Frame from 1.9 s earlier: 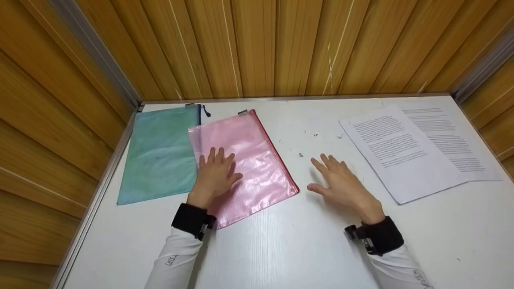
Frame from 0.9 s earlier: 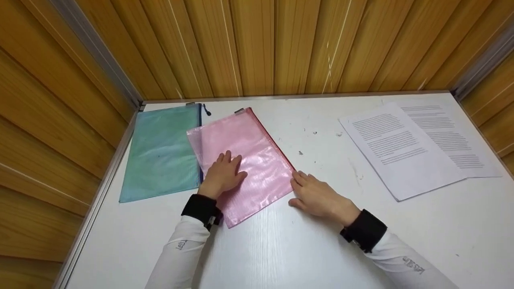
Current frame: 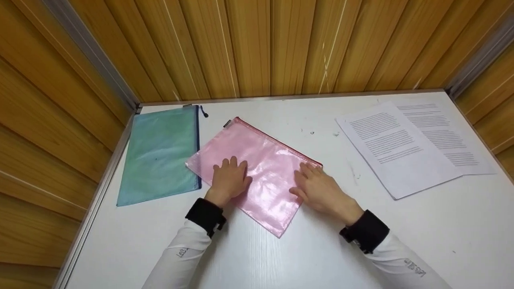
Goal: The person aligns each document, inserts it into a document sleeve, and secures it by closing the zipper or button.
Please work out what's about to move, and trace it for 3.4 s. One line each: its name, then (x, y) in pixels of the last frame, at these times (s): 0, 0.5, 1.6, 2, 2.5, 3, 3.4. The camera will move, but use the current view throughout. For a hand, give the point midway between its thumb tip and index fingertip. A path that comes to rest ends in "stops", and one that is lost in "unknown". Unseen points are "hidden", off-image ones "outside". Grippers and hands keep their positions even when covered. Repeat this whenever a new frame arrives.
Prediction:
pink zipper document sleeve: (255, 171) (263, 169) (292, 180) stops
left hand: (251, 174) (239, 166) (268, 200) (257, 185) (244, 164) (251, 160) (251, 159)
right hand: (298, 183) (294, 192) (331, 180) (333, 182) (347, 167) (343, 161) (343, 157)

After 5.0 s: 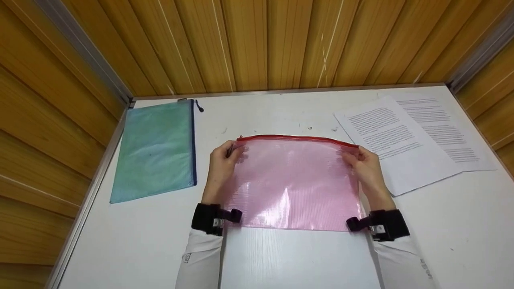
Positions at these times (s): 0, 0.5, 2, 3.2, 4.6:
left hand: (248, 150) (258, 145) (274, 140) (275, 142) (281, 146)
right hand: (346, 154) (350, 156) (297, 152) (282, 154) (286, 149)

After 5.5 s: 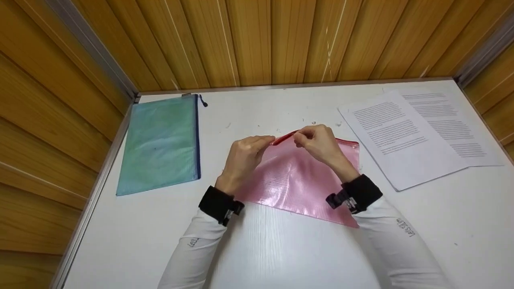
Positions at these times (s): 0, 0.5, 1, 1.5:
left hand: (277, 144) (273, 144) (267, 142) (259, 141)
right hand: (299, 140) (311, 139) (318, 139) (333, 141)

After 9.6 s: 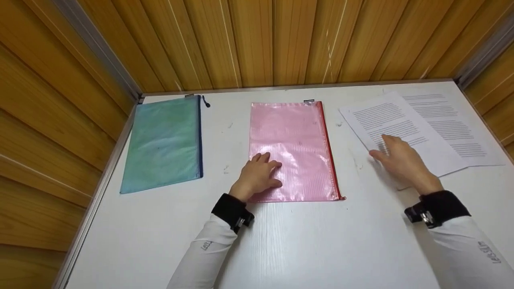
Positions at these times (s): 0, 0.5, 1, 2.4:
left hand: (285, 177) (285, 177) (285, 177) (320, 172)
right hand: (381, 145) (429, 153) (432, 154) (423, 157)

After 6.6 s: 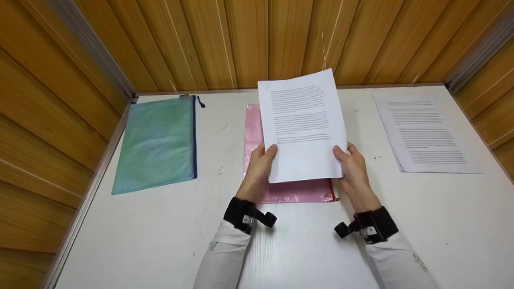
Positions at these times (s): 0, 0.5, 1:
left hand: (282, 144) (270, 145) (273, 145)
right hand: (339, 147) (332, 148) (330, 139)

